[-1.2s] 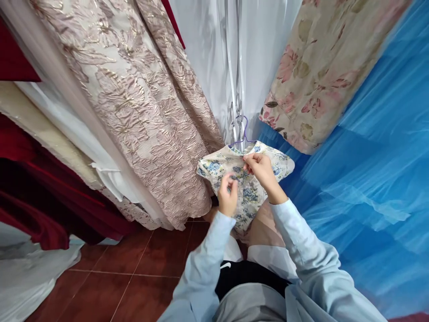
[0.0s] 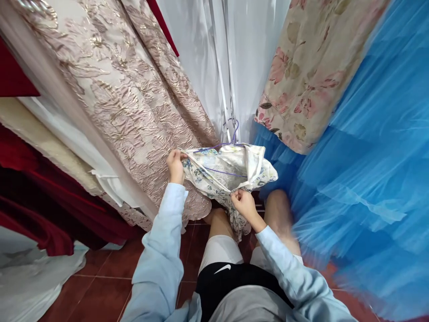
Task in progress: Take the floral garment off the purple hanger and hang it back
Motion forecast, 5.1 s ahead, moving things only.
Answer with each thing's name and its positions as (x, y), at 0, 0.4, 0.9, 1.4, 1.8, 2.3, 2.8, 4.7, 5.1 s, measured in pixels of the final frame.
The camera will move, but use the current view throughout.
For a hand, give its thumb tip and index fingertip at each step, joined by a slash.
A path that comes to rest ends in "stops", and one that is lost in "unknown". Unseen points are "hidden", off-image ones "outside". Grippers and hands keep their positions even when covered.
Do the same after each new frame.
white garment with blue flowers: (233, 175) (245, 181) (241, 186) (245, 221) (252, 209) (243, 193) (238, 179) (230, 197) (229, 193)
right hand: (231, 195)/(233, 200) (233, 204)/(235, 207) (230, 210)/(231, 213) (246, 215)/(245, 217) (271, 182)/(272, 186) (252, 157)/(252, 158) (258, 156)/(259, 157) (241, 216)/(243, 214) (231, 213)/(234, 219)

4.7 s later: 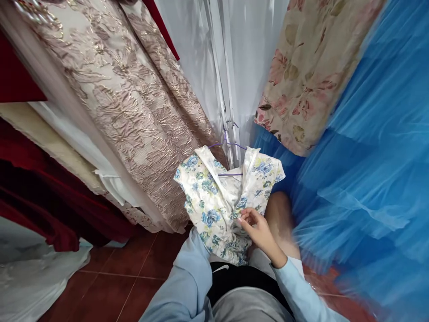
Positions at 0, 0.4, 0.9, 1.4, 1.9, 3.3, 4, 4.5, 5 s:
white garment with blue flowers: (227, 199) (226, 194) (228, 193) (229, 189) (232, 187) (234, 188) (251, 204) (247, 192) (234, 182)
right hand: (237, 218)/(240, 216) (228, 215)/(231, 221) (232, 212)/(233, 217) (231, 221)/(233, 226) (229, 156)/(231, 162) (223, 210)/(225, 206) (266, 175)/(267, 178) (239, 155)/(245, 158) (242, 155)/(245, 158)

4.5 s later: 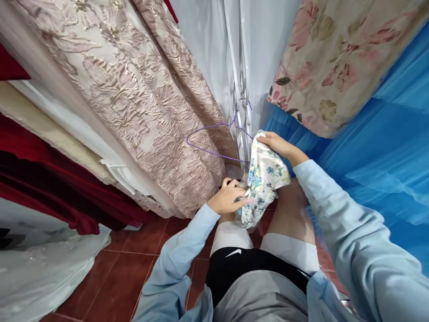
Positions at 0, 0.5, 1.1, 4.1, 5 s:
white garment with blue flowers: (263, 179) (247, 169) (242, 167) (250, 171) (254, 167)
left hand: (250, 202)/(243, 203) (193, 159)/(196, 156) (198, 129)/(205, 127) (240, 198)/(237, 191) (251, 196)/(251, 202)
right hand: (253, 140)/(260, 143) (257, 139)/(259, 142) (257, 138)/(261, 143) (251, 192)/(252, 195) (254, 199)/(256, 196)

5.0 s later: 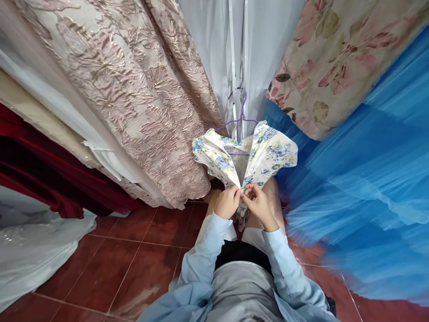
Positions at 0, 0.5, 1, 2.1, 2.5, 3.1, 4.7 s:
white garment with blue flowers: (244, 163) (245, 162) (249, 163) (240, 168) (237, 161) (232, 196) (237, 158)
left hand: (238, 191)/(238, 197) (238, 190)/(235, 193) (237, 128)/(237, 129) (235, 123)/(238, 124) (182, 129)/(176, 130) (227, 172)/(227, 162) (198, 123)/(200, 123)
right hand: (241, 194)/(243, 191) (241, 197)/(242, 200) (249, 207)/(252, 212) (237, 143)/(237, 153) (232, 177)/(236, 185) (238, 201)/(238, 190) (257, 128)/(260, 137)

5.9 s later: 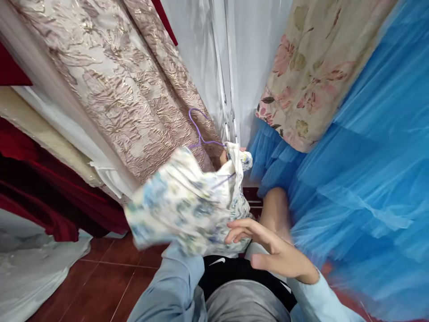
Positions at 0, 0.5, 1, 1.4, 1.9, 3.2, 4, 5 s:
white garment with blue flowers: hidden hidden (226, 186) (227, 186) (233, 179) (232, 180) (236, 176) (254, 200)
right hand: (251, 268)/(228, 227) (247, 220)/(241, 220) (233, 202)/(234, 203) (234, 204)/(235, 210) (242, 215)/(243, 215) (230, 160)/(232, 168) (225, 191)/(227, 196) (274, 162)/(276, 166)

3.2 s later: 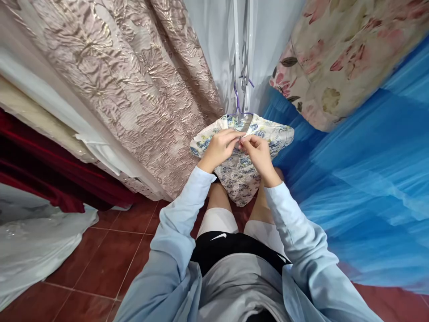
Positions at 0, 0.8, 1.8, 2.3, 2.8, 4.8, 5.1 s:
white garment with blue flowers: (240, 159) (241, 156) (262, 182) (234, 162) (232, 154) (235, 160) (235, 159)
left hand: (239, 139)/(245, 137) (182, 139)/(178, 142) (235, 183)/(231, 184) (183, 157)/(186, 154) (198, 109)/(195, 97) (229, 174)/(234, 169) (235, 180)/(230, 173)
right hand: (240, 137)/(240, 146) (229, 171)/(232, 176) (289, 142)/(289, 146) (249, 119)/(262, 130) (262, 126)/(268, 132) (246, 192)/(244, 190) (241, 177)/(243, 181)

